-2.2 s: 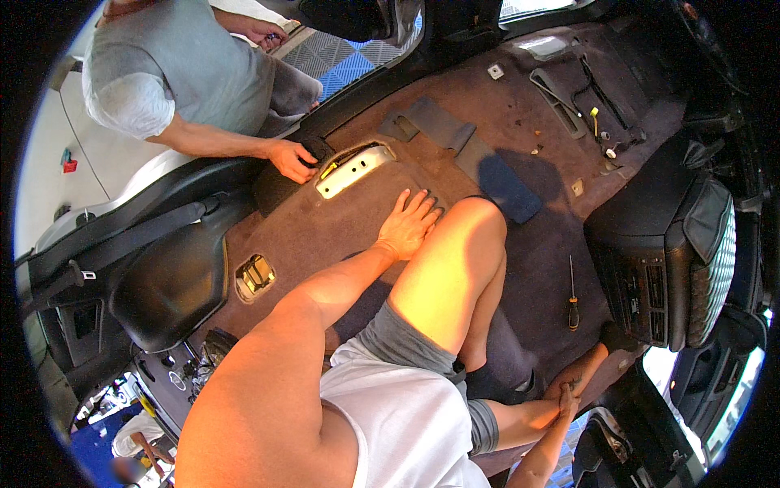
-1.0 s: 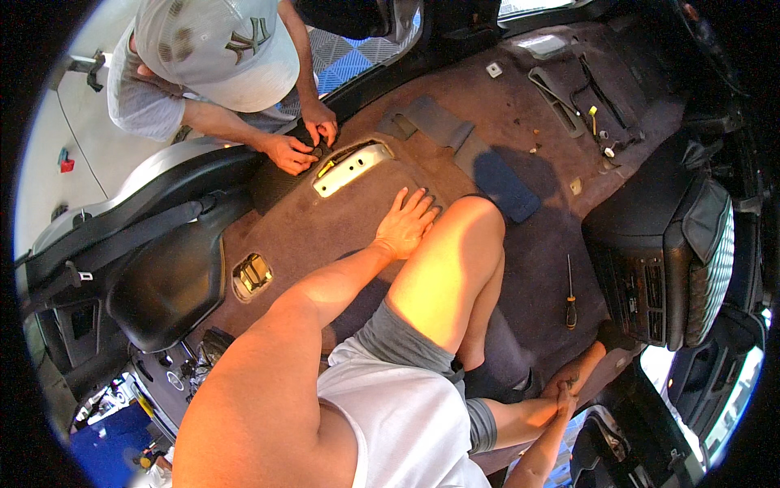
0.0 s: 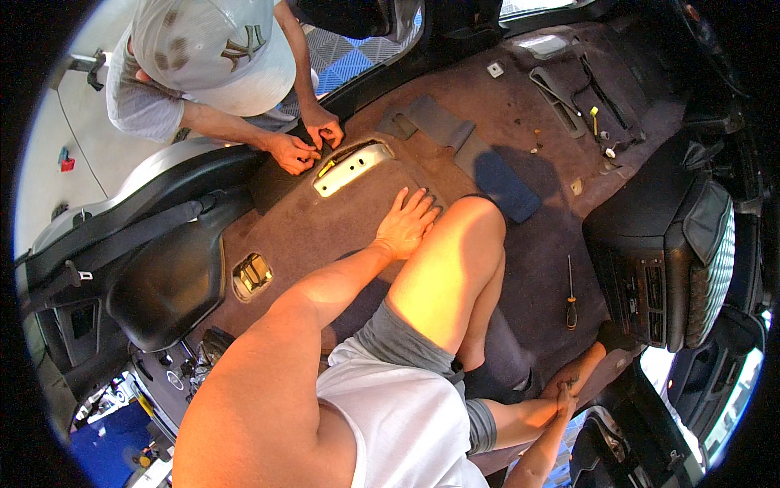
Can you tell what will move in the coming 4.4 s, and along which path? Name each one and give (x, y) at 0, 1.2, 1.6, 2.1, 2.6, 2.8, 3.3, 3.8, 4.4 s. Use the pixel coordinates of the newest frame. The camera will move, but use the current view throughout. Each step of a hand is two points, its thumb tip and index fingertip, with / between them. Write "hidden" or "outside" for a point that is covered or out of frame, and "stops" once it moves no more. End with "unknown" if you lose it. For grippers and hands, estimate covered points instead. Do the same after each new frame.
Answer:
right hand: (559, 382)/(573, 395) (561, 381)/(576, 393) (553, 379)/(566, 387) (551, 364)/(567, 382) (562, 365)/(566, 371) (547, 398)/(547, 402) (478, 426)/(485, 438) stops

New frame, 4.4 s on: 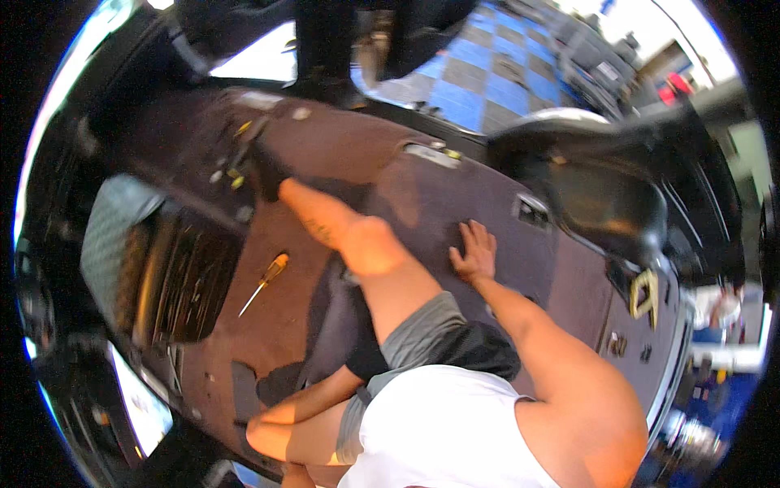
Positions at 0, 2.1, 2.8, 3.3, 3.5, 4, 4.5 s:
right hand: (455, 250)/(466, 225) (458, 249)/(468, 223) (462, 243)/(472, 220) (464, 225)/(475, 214) (372, 189)/(374, 183) (309, 311)/(309, 302) (301, 311)/(302, 303)

